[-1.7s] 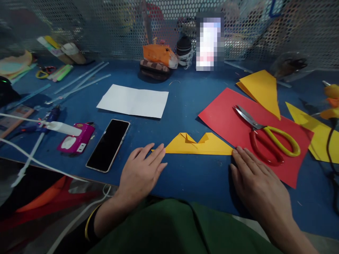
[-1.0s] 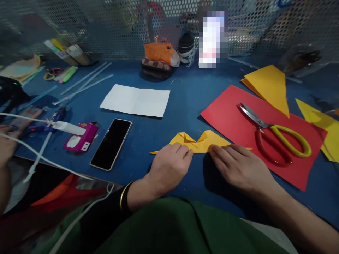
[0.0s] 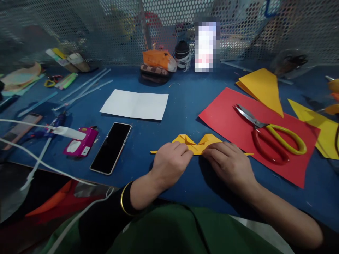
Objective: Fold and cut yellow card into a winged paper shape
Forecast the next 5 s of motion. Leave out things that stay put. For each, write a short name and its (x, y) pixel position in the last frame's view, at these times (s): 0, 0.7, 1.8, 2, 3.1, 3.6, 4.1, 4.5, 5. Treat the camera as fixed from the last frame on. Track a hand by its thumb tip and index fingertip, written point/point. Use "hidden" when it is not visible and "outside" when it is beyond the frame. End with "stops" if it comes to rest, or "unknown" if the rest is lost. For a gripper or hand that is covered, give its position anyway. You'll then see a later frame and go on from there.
left hand: (191, 153)/(189, 156) (192, 151)/(190, 154) (189, 146)/(186, 150) (186, 146)/(186, 149) (218, 189)/(204, 150) (218, 189)/(207, 150) (212, 182)/(206, 150) stops
right hand: (206, 153)/(204, 154) (206, 149)/(206, 154) (204, 145)/(213, 147) (203, 145)/(213, 146) (220, 148)/(222, 147) (235, 143)/(244, 151) (222, 164)/(221, 148) (223, 168)/(229, 147) (224, 171)/(237, 148)

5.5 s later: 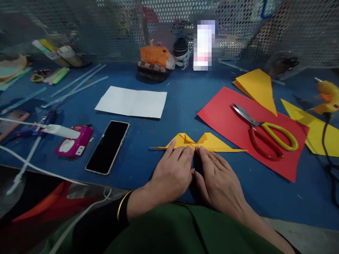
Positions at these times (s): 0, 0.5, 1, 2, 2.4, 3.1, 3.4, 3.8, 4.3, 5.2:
left hand: (195, 168)/(195, 150) (195, 167)/(197, 150) (194, 163)/(193, 148) (183, 145)/(180, 149) (196, 165)/(193, 149) (173, 160)/(173, 150) (168, 151)/(170, 150) (172, 155)/(171, 155) (183, 164)/(181, 148) (181, 167)/(178, 148)
right hand: (195, 171)/(198, 148) (195, 171)/(195, 148) (195, 171)/(195, 151) (194, 170)/(192, 151) (196, 171)/(192, 153) (198, 173)/(192, 153) (196, 169)/(191, 151) (196, 166)/(191, 150) (196, 167)/(191, 151) (221, 164)/(221, 149)

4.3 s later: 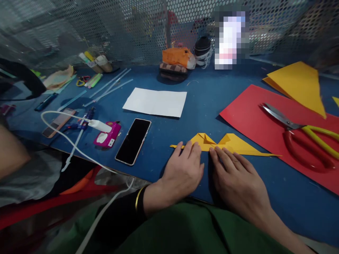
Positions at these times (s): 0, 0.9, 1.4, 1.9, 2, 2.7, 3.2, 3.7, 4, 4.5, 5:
folded yellow winged card: (217, 145) (220, 146) (220, 147) (220, 145) (220, 146) (206, 144) (206, 144) (201, 143) (200, 143) (201, 146) (220, 133)
left hand: (203, 163)/(201, 147) (201, 165)/(197, 147) (217, 171)/(213, 149) (196, 163)/(194, 146) (188, 163)/(185, 145) (208, 171)/(203, 146) (182, 165)/(177, 145) (205, 170)/(205, 148) (182, 160)/(183, 146) (188, 148)/(194, 134) (206, 130)/(207, 135)
right hand: (216, 167)/(212, 150) (247, 168)/(246, 151) (227, 167)/(225, 151) (258, 167)/(259, 151) (263, 167)/(265, 151) (213, 168)/(208, 151) (244, 164)/(243, 149) (207, 163)/(207, 146) (233, 160)/(228, 147) (230, 150)/(225, 153) (272, 110)/(300, 81)

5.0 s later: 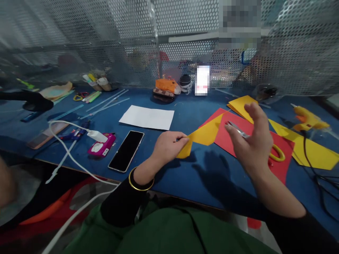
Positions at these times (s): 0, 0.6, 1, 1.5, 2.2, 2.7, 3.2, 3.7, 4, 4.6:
folded yellow winged card: (193, 139) (206, 143) (210, 140) (212, 137) (203, 109) (200, 114) stops
glossy white paper sheet: (147, 117) (147, 117) (147, 117) (147, 117) (147, 117) (147, 117) (146, 117) (209, 152) (203, 159) (200, 156)
left hand: (187, 139)/(189, 144) (204, 141)/(203, 145) (203, 144)/(199, 146) (195, 139)/(191, 143) (189, 118)/(188, 118) (174, 117)/(176, 113) (169, 126)/(167, 124) (189, 165)/(207, 162) (184, 184)/(193, 182) (194, 191)/(195, 190)
right hand: (223, 126)/(234, 110) (220, 129)/(219, 129) (221, 129)/(224, 129) (225, 127)/(230, 130) (256, 149)/(255, 142) (257, 153)/(257, 140) (254, 151)/(255, 142) (238, 165)/(245, 150) (223, 190)/(209, 181) (208, 193)/(205, 192)

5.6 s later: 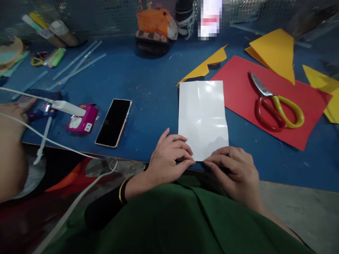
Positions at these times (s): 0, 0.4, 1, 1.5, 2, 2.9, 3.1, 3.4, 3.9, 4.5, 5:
glossy white paper sheet: (203, 119) (203, 118) (203, 120) (203, 119) (203, 118) (204, 119) (203, 120) (203, 120) (203, 103) (202, 97) (202, 97)
left hand: (193, 158)/(192, 164) (193, 158)/(191, 163) (196, 161)/(194, 165) (195, 158)/(191, 162) (193, 157)/(190, 162) (198, 166)/(200, 166) (199, 171)/(200, 165) (198, 168)/(200, 163) (196, 140)/(194, 143) (205, 152)/(206, 142) (205, 155)/(205, 141)
right hand: (208, 160)/(206, 162) (208, 160)/(208, 162) (206, 162)/(206, 164) (206, 159)/(206, 164) (207, 158)/(208, 164) (205, 158)/(211, 164) (206, 160)/(210, 164) (209, 159)/(212, 164) (208, 139)/(209, 144) (208, 134)/(209, 139) (207, 134)/(211, 138)

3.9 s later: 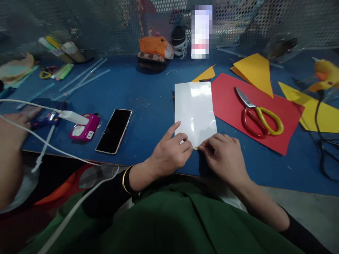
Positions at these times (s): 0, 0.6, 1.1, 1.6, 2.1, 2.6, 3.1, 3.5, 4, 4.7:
left hand: (191, 147)/(189, 149) (199, 158)/(200, 148) (200, 161)/(199, 148) (199, 164)/(200, 149) (200, 164)/(202, 147) (203, 166)/(204, 145) (206, 167)/(207, 144) (206, 166)/(206, 144) (205, 164)/(206, 144) (200, 159)/(200, 144)
right hand: (202, 146)/(203, 150) (202, 141)/(203, 146) (201, 141)/(205, 145) (204, 142)/(205, 145) (208, 141)/(210, 145) (209, 142)/(213, 145) (211, 141)/(215, 145) (215, 141)/(219, 145) (225, 140)/(221, 143) (211, 156)/(203, 142)

